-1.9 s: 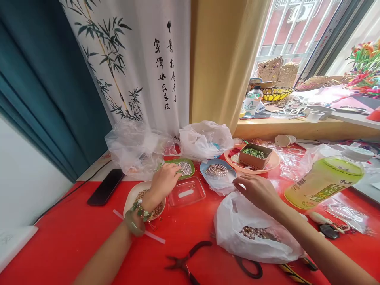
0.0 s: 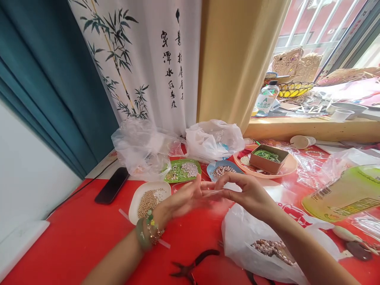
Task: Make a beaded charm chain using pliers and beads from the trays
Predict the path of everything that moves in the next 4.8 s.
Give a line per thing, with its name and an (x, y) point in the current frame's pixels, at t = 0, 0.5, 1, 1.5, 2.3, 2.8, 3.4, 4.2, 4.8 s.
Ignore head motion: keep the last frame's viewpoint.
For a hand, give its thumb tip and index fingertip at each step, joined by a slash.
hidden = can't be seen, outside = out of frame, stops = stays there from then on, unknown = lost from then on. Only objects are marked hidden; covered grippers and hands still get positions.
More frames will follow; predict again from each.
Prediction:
small clear plastic pouch: (213, 203) (205, 197) (209, 191) (210, 196) (203, 193) (203, 189) (206, 200) (204, 196) (208, 200)
left hand: (208, 180)/(224, 192) (212, 188)/(214, 189) (215, 194)/(216, 179) (204, 195)/(213, 175) (206, 190)/(204, 184) (205, 187)/(201, 181) (212, 194)/(215, 192) (210, 190)/(208, 192) (215, 198)/(213, 198)
right hand: (216, 189)/(220, 193) (229, 186)/(233, 200) (216, 188)/(213, 185) (220, 194)/(214, 198) (220, 129)/(221, 126) (220, 139)/(218, 140) (210, 178)/(210, 181) (232, 170)/(235, 169) (230, 161)/(236, 164)

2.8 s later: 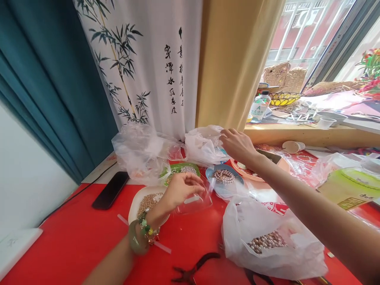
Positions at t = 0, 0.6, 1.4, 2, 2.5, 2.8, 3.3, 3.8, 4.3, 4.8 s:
small clear plastic pouch: (204, 192) (207, 203) (204, 199) (208, 203) (212, 207) (213, 206) (216, 203) (214, 204) (210, 203) (211, 207)
single pearl bracelet: hidden hidden (223, 176) (222, 171) (220, 179) (221, 179) (218, 183) (215, 191) (209, 197) (211, 207)
left hand: (205, 190)/(201, 184) (212, 196)/(215, 195) (210, 193)/(208, 195) (215, 201)/(213, 200) (218, 202)/(216, 201) (217, 204)/(218, 197) (220, 207)/(218, 193) (221, 205)/(219, 190) (207, 197)/(212, 187) (208, 196)/(213, 192)
right hand: (218, 144)/(217, 145) (210, 181)/(210, 184) (230, 173)/(232, 173) (229, 165)/(235, 167) (226, 174)/(230, 177) (229, 173)/(231, 176) (229, 183)/(228, 185) (221, 192)/(217, 185) (220, 187)/(223, 191) (222, 189)/(218, 184)

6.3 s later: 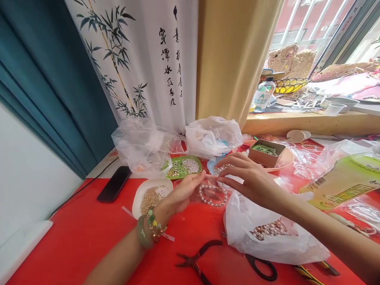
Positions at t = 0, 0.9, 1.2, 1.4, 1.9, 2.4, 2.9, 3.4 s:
small clear plastic pouch: (213, 193) (216, 196) (219, 197) (222, 195) (225, 196) (224, 197) (236, 139) (289, 135)
single pearl bracelet: (213, 194) (218, 196) (222, 197) (225, 195) (228, 197) (226, 198) (236, 139) (289, 136)
left hand: (208, 172)/(219, 178) (207, 178)/(210, 185) (208, 178)/(210, 173) (208, 180)/(209, 178) (204, 184)/(210, 184) (213, 186)/(208, 184) (200, 174)/(201, 172) (195, 171)/(197, 171)
right hand: (219, 177)/(218, 180) (229, 182)/(228, 184) (235, 179)/(229, 176) (239, 178)/(236, 180) (240, 179)/(242, 184) (243, 182)/(241, 188) (251, 136)/(249, 137) (297, 127)/(296, 126)

